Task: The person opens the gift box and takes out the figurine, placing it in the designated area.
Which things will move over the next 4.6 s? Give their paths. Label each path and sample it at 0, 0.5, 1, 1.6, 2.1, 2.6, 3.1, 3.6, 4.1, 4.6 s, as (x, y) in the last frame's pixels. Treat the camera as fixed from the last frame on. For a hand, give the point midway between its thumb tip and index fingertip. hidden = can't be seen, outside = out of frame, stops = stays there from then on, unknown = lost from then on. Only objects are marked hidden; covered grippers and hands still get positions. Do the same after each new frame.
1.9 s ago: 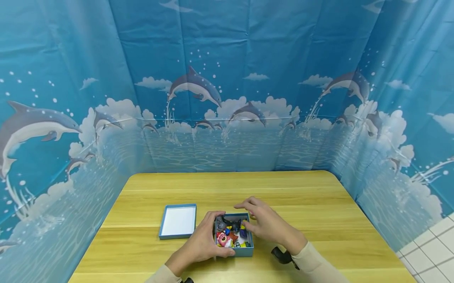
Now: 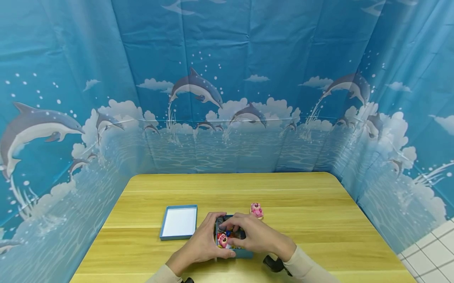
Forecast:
pink bear figurine with red hat: (224, 241) (224, 241) (223, 240) (223, 240) (225, 239) (227, 239) (228, 238) (228, 237) (229, 237) (230, 233)

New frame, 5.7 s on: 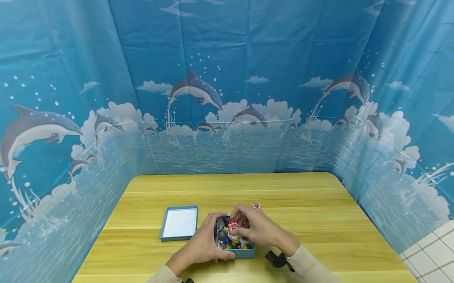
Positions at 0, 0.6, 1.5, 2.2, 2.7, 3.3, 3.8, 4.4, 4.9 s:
pink bear figurine with red hat: (233, 230) (237, 227) (242, 221) (244, 215) (248, 211) (254, 207) (261, 205) (267, 205) (271, 206)
right hand: (237, 227) (241, 222) (246, 217) (249, 211) (252, 208) (258, 203) (265, 201) (272, 200) (277, 202)

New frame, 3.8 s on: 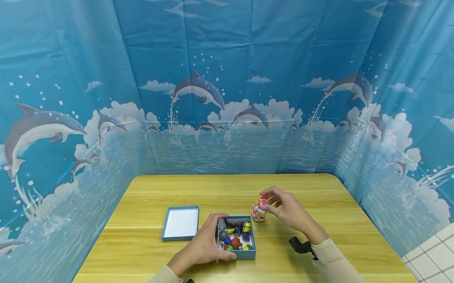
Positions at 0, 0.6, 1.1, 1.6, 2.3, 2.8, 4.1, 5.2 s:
pink bear figurine with red hat: (262, 206) (268, 206) (273, 207) (275, 208) (277, 209) (278, 209) hidden (278, 210)
right hand: (267, 202) (274, 201) (278, 202) (280, 203) (283, 204) (283, 204) (260, 213) (238, 228)

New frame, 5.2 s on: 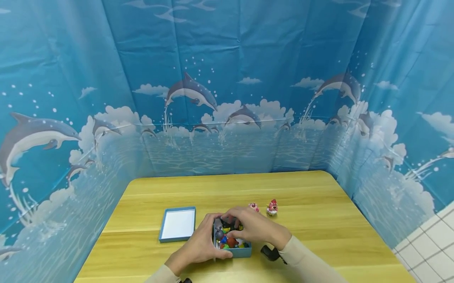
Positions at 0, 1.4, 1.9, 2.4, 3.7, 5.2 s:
small gray and blue figurine: (221, 237) (220, 235) (222, 230) (225, 227) (234, 225) (245, 222)
right hand: (233, 226) (224, 234) (227, 228) (229, 226) (237, 224) (248, 217)

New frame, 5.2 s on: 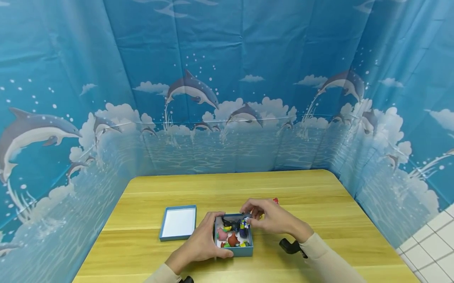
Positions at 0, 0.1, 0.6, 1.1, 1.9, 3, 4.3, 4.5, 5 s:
small gray and blue figurine: (247, 222) (248, 221) (251, 220) (254, 218) (259, 214) (268, 211) (282, 208) (284, 208) (286, 207)
right hand: (251, 217) (252, 217) (255, 216) (258, 215) (264, 212) (273, 209) (288, 204) stops

